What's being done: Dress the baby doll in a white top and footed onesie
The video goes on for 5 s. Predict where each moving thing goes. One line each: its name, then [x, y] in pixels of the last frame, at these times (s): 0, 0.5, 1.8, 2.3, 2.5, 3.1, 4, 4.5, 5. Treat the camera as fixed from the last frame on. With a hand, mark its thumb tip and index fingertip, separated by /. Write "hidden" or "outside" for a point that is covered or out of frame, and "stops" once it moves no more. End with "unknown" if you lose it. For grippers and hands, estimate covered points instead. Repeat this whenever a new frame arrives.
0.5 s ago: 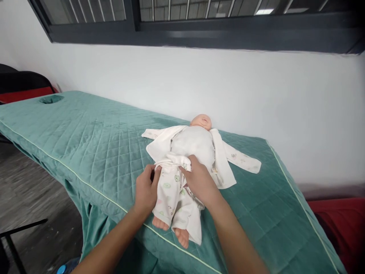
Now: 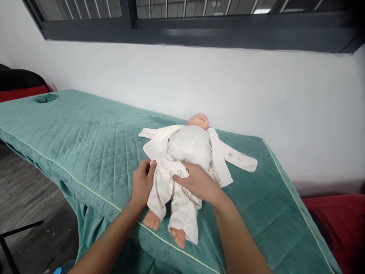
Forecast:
white patterned baby pants: [174, 192] [175, 193] [178, 192] [178, 192] [178, 192] [176, 208] [179, 198] [178, 185] [179, 189]
white long-sleeved baby top: [216, 153] [216, 153] [220, 152] [220, 151] [219, 151] [219, 144] stops
left hand: [156, 161]/[157, 167] [153, 167]/[149, 164] [170, 127]/[167, 132] [167, 126]/[167, 129] [168, 123]/[169, 124] [170, 191]/[170, 185] [183, 173]/[185, 165] [178, 137]/[174, 141] [177, 141]/[174, 145]
right hand: [175, 174]/[171, 171] [179, 167]/[177, 167] [219, 150]/[219, 153] [225, 150]/[227, 154] [231, 154]/[234, 158] [178, 174]/[188, 179] [195, 165]/[196, 163] [212, 154]/[214, 152] [208, 156]/[212, 156]

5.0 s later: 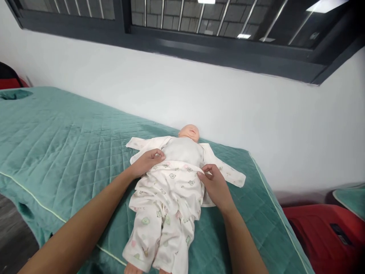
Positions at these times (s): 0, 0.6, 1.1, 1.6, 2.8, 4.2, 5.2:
left hand: [167, 156]/[164, 159] [158, 171]/[163, 163] [159, 158]/[160, 156] [162, 159]/[160, 159] [164, 166]/[172, 160] [163, 159]/[163, 160] [168, 157]/[168, 154]
right hand: [199, 172]/[203, 171] [200, 169]/[200, 175] [200, 174]/[199, 174] [199, 178]/[200, 175] [201, 175]/[195, 169] [200, 170]/[194, 165] [196, 164]/[197, 162]

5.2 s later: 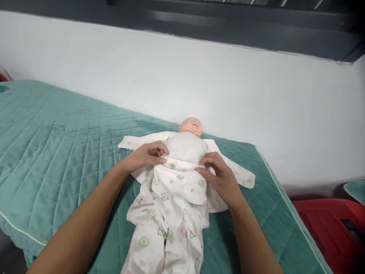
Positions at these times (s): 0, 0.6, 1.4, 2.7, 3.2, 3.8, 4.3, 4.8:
white patterned baby pants: [171, 215] [171, 214] [172, 207] stops
left hand: [165, 160]/[165, 155] [171, 163]/[165, 162] [171, 144]/[168, 146] [162, 157]/[166, 150] [164, 157]/[171, 152] [158, 163]/[165, 161] [159, 159]/[159, 161] [158, 155]/[158, 154]
right hand: [199, 167]/[201, 165] [197, 166]/[203, 172] [205, 154]/[207, 155] [206, 167]/[201, 165] [206, 170]/[205, 168] [205, 174]/[206, 171] [205, 171]/[207, 171] [207, 169]/[202, 164]

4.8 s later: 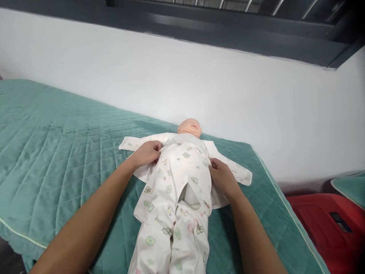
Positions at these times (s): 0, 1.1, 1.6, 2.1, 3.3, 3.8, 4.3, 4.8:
left hand: [160, 155]/[160, 154] [161, 154]/[165, 155] [170, 157]/[176, 154] [175, 152]/[177, 153] unknown
right hand: [207, 168]/[202, 163] [206, 167]/[201, 163] [200, 167]/[194, 159] [200, 164]/[196, 157] [198, 164]/[195, 159] [202, 163]/[197, 160] [206, 159]/[204, 156] [200, 150]/[202, 152]

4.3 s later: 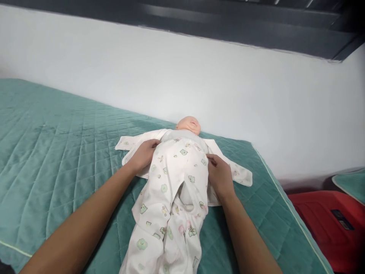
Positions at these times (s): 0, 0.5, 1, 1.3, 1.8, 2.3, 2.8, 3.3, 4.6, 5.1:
white patterned baby pants: [173, 202] [171, 205] [170, 204] [171, 205] [174, 195] [173, 195] [175, 190] [172, 196] [165, 205] [166, 213]
left hand: [164, 147]/[166, 148] [170, 140]/[174, 142] [172, 147]/[170, 145] [173, 146]/[168, 147] [175, 133]/[172, 135] [173, 134]/[171, 137] [172, 132]/[173, 132] [156, 146]/[161, 139] outside outside
right hand: [206, 159]/[203, 155] [199, 149]/[201, 152] [198, 152]/[201, 150] [198, 153]/[199, 156] [197, 139]/[198, 147] [198, 142]/[198, 149] [199, 138]/[198, 142] [206, 152]/[202, 144] outside outside

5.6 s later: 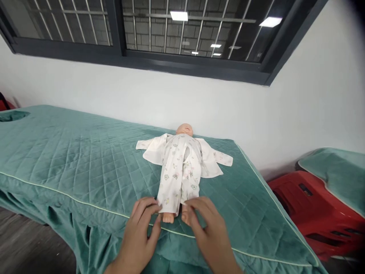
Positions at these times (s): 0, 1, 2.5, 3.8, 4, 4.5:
left hand: [158, 216]/[163, 208] [179, 212]/[184, 213] [159, 210]/[161, 200] [161, 166]/[164, 164] [162, 167]/[166, 163] [172, 166]/[174, 163]
right hand: [191, 210]/[185, 208] [204, 218]/[200, 217] [176, 207]/[171, 201] [196, 176]/[191, 166] [196, 175]/[190, 167] [196, 171]/[189, 165]

